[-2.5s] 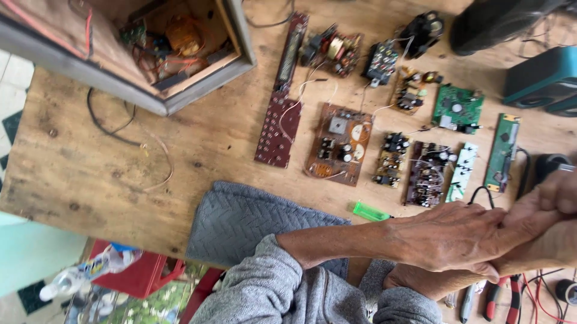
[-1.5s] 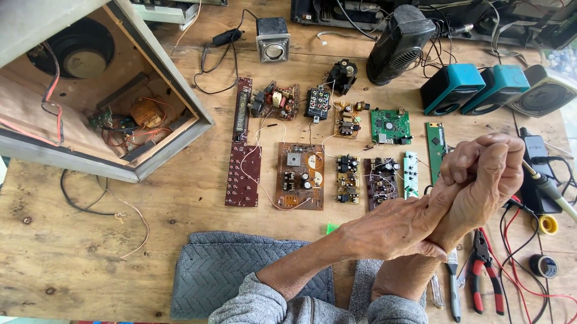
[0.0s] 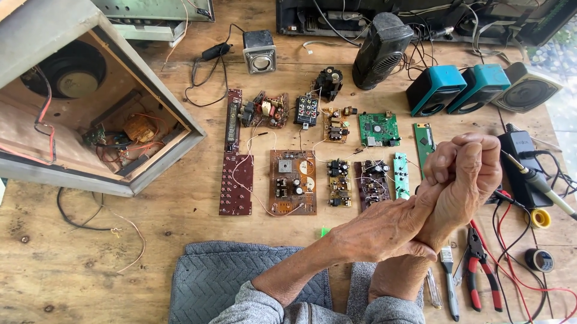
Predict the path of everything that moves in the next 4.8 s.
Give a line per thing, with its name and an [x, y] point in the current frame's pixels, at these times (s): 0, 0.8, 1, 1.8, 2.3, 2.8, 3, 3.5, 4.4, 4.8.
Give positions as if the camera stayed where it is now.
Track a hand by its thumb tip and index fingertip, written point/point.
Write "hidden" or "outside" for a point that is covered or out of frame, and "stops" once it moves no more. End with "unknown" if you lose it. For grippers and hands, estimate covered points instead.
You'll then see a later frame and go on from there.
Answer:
left hand: [437, 264]/[447, 186] [438, 262]/[448, 187] [438, 262]/[445, 186] [439, 262]/[448, 184] [440, 260]/[450, 190] [440, 252]/[449, 188] [440, 246]/[439, 192] [438, 243]/[431, 195] [320, 141]/[315, 126] [312, 145]/[307, 127]
right hand: [476, 142]/[460, 148] [476, 142]/[463, 149] [472, 140]/[458, 147] [477, 139]/[463, 147] [486, 140]/[471, 147] [489, 139]/[474, 143] [479, 135]/[465, 142] [475, 135]/[462, 141] [416, 148]/[415, 142] [395, 154]/[398, 153]

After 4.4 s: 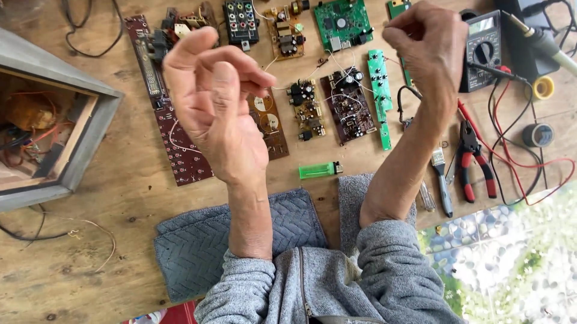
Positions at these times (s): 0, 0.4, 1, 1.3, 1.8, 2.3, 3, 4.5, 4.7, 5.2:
left hand: [228, 68]/[213, 42] [211, 79]/[197, 48] [212, 73]/[207, 50] [216, 73]/[213, 52] [225, 71]/[223, 50] [228, 68]/[226, 48] [234, 60]/[234, 42] [235, 62]/[233, 39] stops
right hand: [391, 33]/[389, 24] [365, 50]/[369, 48] [345, 64]/[343, 55] [353, 60]/[348, 48] [352, 57]/[347, 48] [354, 54]/[346, 45] [349, 51]/[348, 50] [348, 51]/[338, 46] [348, 55]/[338, 46] [336, 59]/[336, 47]

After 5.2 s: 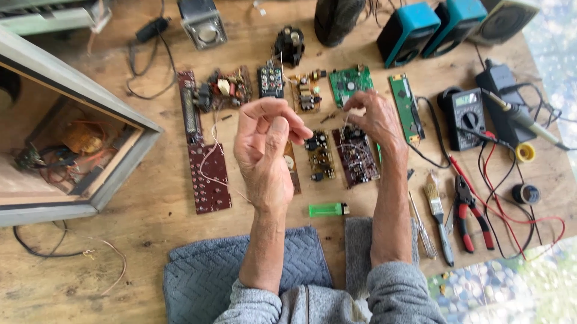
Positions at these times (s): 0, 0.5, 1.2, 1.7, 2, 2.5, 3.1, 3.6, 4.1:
left hand: [283, 120]/[281, 105] [284, 124]/[285, 112] [283, 124]/[285, 111] [286, 125]/[286, 113] [287, 124]/[284, 113] [291, 127]/[285, 112] [294, 123]/[288, 112] stops
right hand: [345, 120]/[346, 111] [341, 125]/[341, 104] [355, 122]/[352, 106] [356, 118]/[351, 113] [358, 114]/[357, 111] [372, 108]/[372, 105] [365, 132]/[367, 125] [357, 142]/[363, 128] [355, 139]/[363, 127]

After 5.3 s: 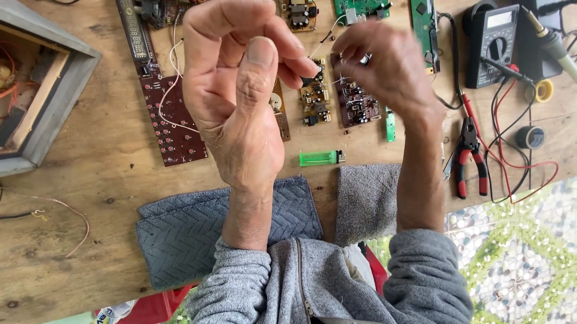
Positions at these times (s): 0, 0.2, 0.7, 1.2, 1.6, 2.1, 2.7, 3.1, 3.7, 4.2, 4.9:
left hand: [264, 46]/[268, 24] [260, 51]/[265, 20] [255, 50]/[259, 25] [259, 49]/[260, 18] [270, 47]/[273, 26] [290, 34]/[282, 21] [301, 39]/[288, 17] [293, 41]/[282, 16] [286, 37]/[277, 16] [283, 40]/[275, 18] [278, 36]/[272, 16]
right hand: [341, 61]/[339, 50] [325, 111]/[323, 89] [320, 103]/[317, 101] [318, 107]/[311, 108] [312, 109]/[310, 107] [383, 74]/[385, 78] [361, 80]/[368, 77] [359, 81]/[367, 84] [350, 88]/[357, 81] [356, 82]/[359, 76] [357, 76]/[358, 74]

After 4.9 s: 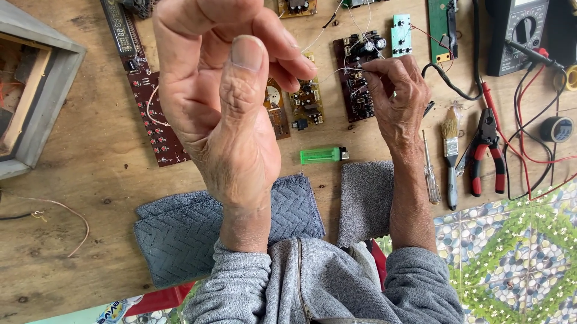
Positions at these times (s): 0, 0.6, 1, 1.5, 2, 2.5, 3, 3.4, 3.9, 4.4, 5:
thin white wire: [352, 69] [352, 70] [362, 67] [367, 66] [366, 69] [361, 71] stops
left hand: [251, 47]/[247, 18] [247, 50]/[242, 25] [272, 52]/[271, 14] [301, 35]/[287, 21] [297, 40]/[278, 20] [293, 40]/[274, 27] [280, 42]/[275, 24] [274, 44]/[259, 18] [273, 37]/[263, 21] [276, 41]/[266, 20] [270, 42]/[261, 22]
right hand: [365, 69]/[366, 67] [366, 68]/[369, 66] [375, 70]/[372, 65] [379, 71]/[378, 65] [381, 70]/[380, 66] [384, 70]/[383, 69] [386, 66]/[385, 65] [404, 58]/[405, 60] [395, 59]/[398, 60] stops

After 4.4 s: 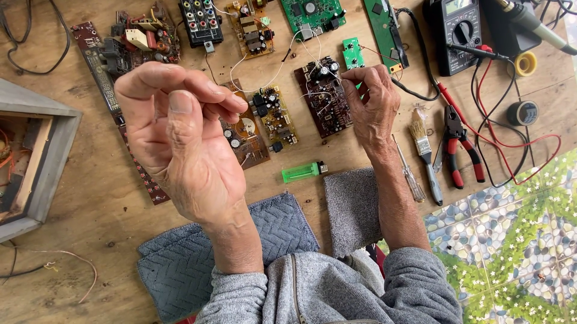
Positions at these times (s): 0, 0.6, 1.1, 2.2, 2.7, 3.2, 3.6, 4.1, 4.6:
left hand: [182, 97]/[180, 82] [176, 99]/[176, 84] [178, 95]/[176, 80] [180, 94]/[178, 79] [183, 98]/[180, 79] [181, 99]/[181, 80] [182, 98]/[181, 79] [191, 96]/[184, 81] [187, 94]/[187, 93]

